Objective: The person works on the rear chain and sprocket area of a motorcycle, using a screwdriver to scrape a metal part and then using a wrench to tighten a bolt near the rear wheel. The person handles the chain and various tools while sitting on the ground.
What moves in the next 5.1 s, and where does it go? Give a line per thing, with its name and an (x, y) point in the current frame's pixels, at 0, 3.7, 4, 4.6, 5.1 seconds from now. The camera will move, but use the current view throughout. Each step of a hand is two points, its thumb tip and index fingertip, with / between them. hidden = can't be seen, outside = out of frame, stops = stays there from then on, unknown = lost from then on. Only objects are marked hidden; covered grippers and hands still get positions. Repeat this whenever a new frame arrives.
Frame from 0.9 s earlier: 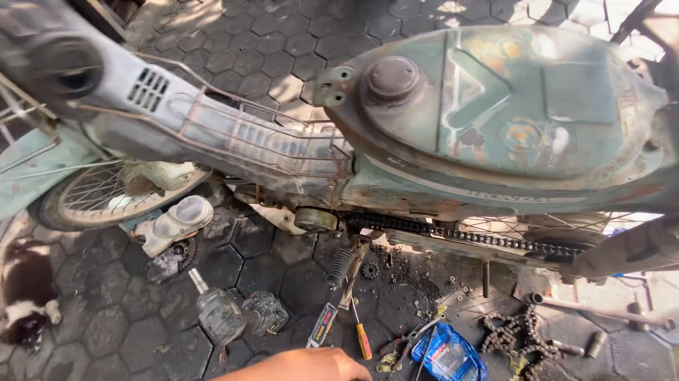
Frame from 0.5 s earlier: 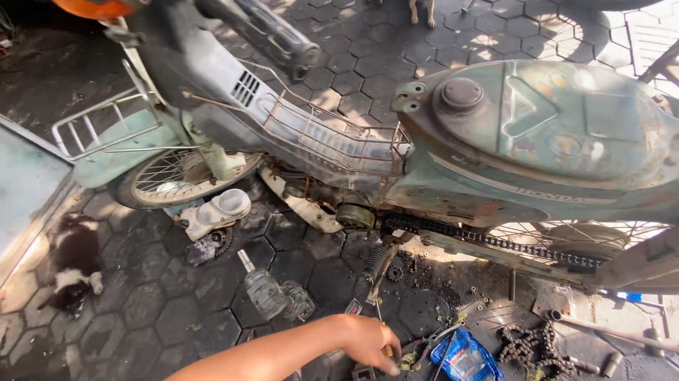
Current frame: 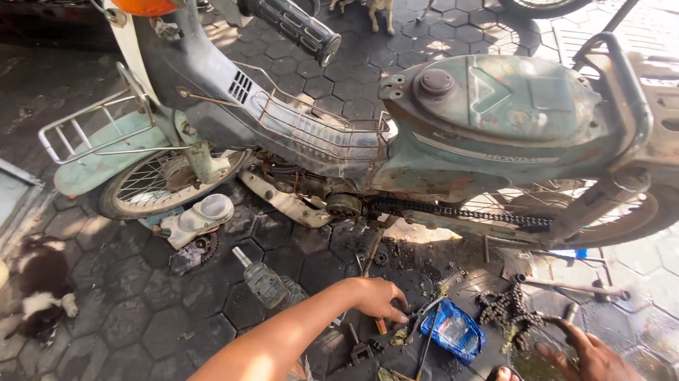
dirty metal chain guard half: hidden (311, 250) (324, 243) (352, 262) (392, 305)
left hand: (403, 324)/(403, 309) (331, 268)/(331, 257) (331, 270)/(329, 262) (325, 240)/(322, 247) (389, 283)/(394, 288)

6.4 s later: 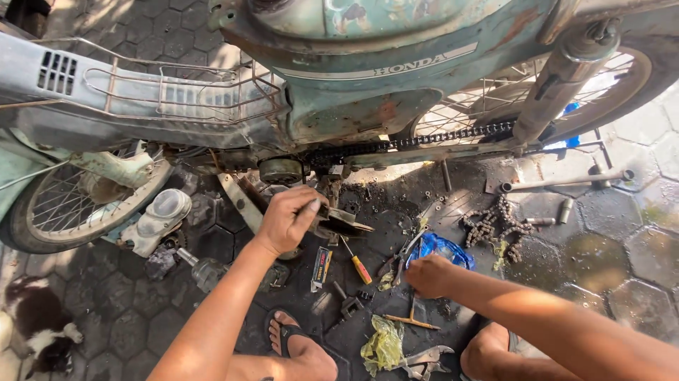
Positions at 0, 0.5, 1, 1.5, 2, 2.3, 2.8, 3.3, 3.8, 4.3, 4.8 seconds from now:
yellow and red handled screwdriver: (356, 261) (355, 264) (414, 250) (440, 241) (422, 244) (413, 242) (398, 248) (401, 247) (367, 247) (372, 241) (380, 238)
left hand: (320, 204)/(323, 202) (308, 202)/(309, 204) (305, 201)/(312, 200) (293, 213)/(303, 208) (274, 222)/(285, 219) (268, 224)/(281, 219) (260, 225)/(273, 218) (271, 227)/(284, 224) (271, 226)/(284, 222) (271, 228)/(283, 224) (261, 226)/(275, 223)
right hand: (413, 295)/(411, 277) (361, 287)/(367, 273) (420, 246)/(427, 247) (465, 232)/(470, 238) (456, 234)/(448, 234) (447, 232)/(440, 233) (431, 236)/(423, 235) (433, 239)/(427, 240) (382, 237)/(386, 240) (387, 234)/(392, 236) (395, 232)/(400, 235)

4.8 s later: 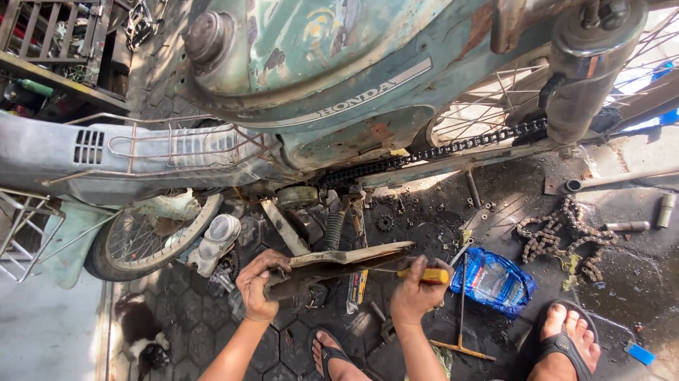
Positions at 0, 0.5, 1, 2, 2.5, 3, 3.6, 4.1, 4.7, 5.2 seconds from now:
yellow and red handled screwdriver: (403, 273) (382, 279) (394, 276) (405, 286) (413, 286) (400, 289) (388, 287) (394, 281) (389, 297) (392, 295)
right hand: (424, 262)/(431, 264) (401, 267)/(407, 268) (412, 262)/(420, 263) (390, 271)/(390, 273) (407, 270)/(406, 269) (410, 271)/(407, 275) (400, 271)/(395, 276) (392, 269)/(389, 271) (394, 275)/(389, 282) (394, 274)/(387, 278)

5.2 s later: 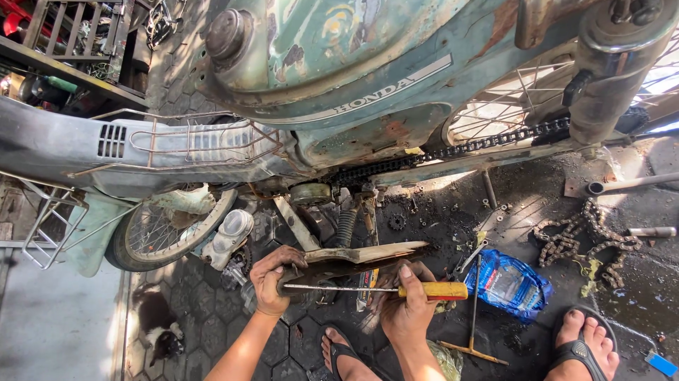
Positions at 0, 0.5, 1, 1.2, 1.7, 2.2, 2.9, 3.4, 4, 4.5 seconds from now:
yellow and red handled screwdriver: (405, 291) (377, 312) (408, 294) (406, 292) (370, 320) (406, 304) (406, 298) (379, 310) (370, 312) (387, 291)
right hand: (408, 269)/(401, 273) (354, 294)/(354, 297) (409, 271)/(404, 281) (407, 269)/(402, 279) (358, 298)/(359, 308) (410, 282)/(401, 292) (412, 277)/(404, 285) (381, 288)/(375, 299) (365, 287)/(361, 293) (381, 275)/(376, 276)

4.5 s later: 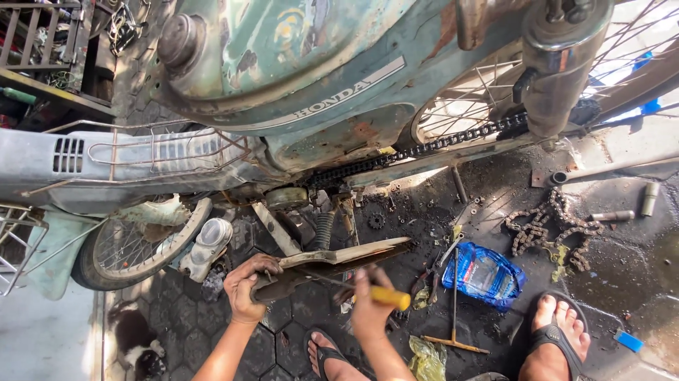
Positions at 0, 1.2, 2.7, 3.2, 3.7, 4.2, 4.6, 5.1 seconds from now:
yellow and red handled screwdriver: (367, 291) (347, 319) (330, 331) (329, 332) (332, 329) (348, 318) (345, 311) (373, 301)
right hand: (359, 276)/(355, 277) (339, 294)/(334, 303) (316, 302)/(317, 312) (319, 304)/(322, 313) (327, 301)/(328, 310) (340, 299)/(334, 308) (341, 292)/(338, 299) (373, 280)/(365, 293)

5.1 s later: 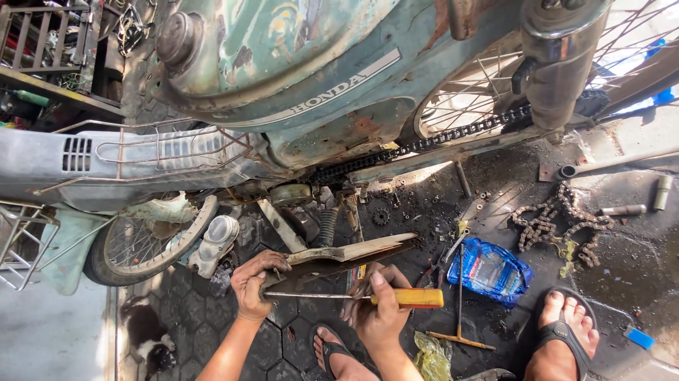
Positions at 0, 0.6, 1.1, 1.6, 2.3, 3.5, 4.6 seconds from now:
dirty metal chain guard half: (335, 260) (335, 262) (339, 259) (342, 263) (338, 259) (322, 273) (329, 302)
yellow and red handled screwdriver: (378, 297) (412, 273) (423, 276) (469, 278) (451, 278) (436, 277) (391, 318)
left hand: (263, 276)/(281, 267) (262, 277)/(279, 267) (266, 277)/(283, 268) (272, 281)/(287, 269) (260, 268)/(279, 260) (252, 279)/(268, 264) (319, 285)/(329, 266)
right hand: (378, 276)/(369, 290) (406, 257)/(410, 255) (420, 259)/(419, 263) (483, 263)/(474, 269) (456, 259)/(449, 264) (435, 259)/(431, 261) (359, 252)/(371, 228)

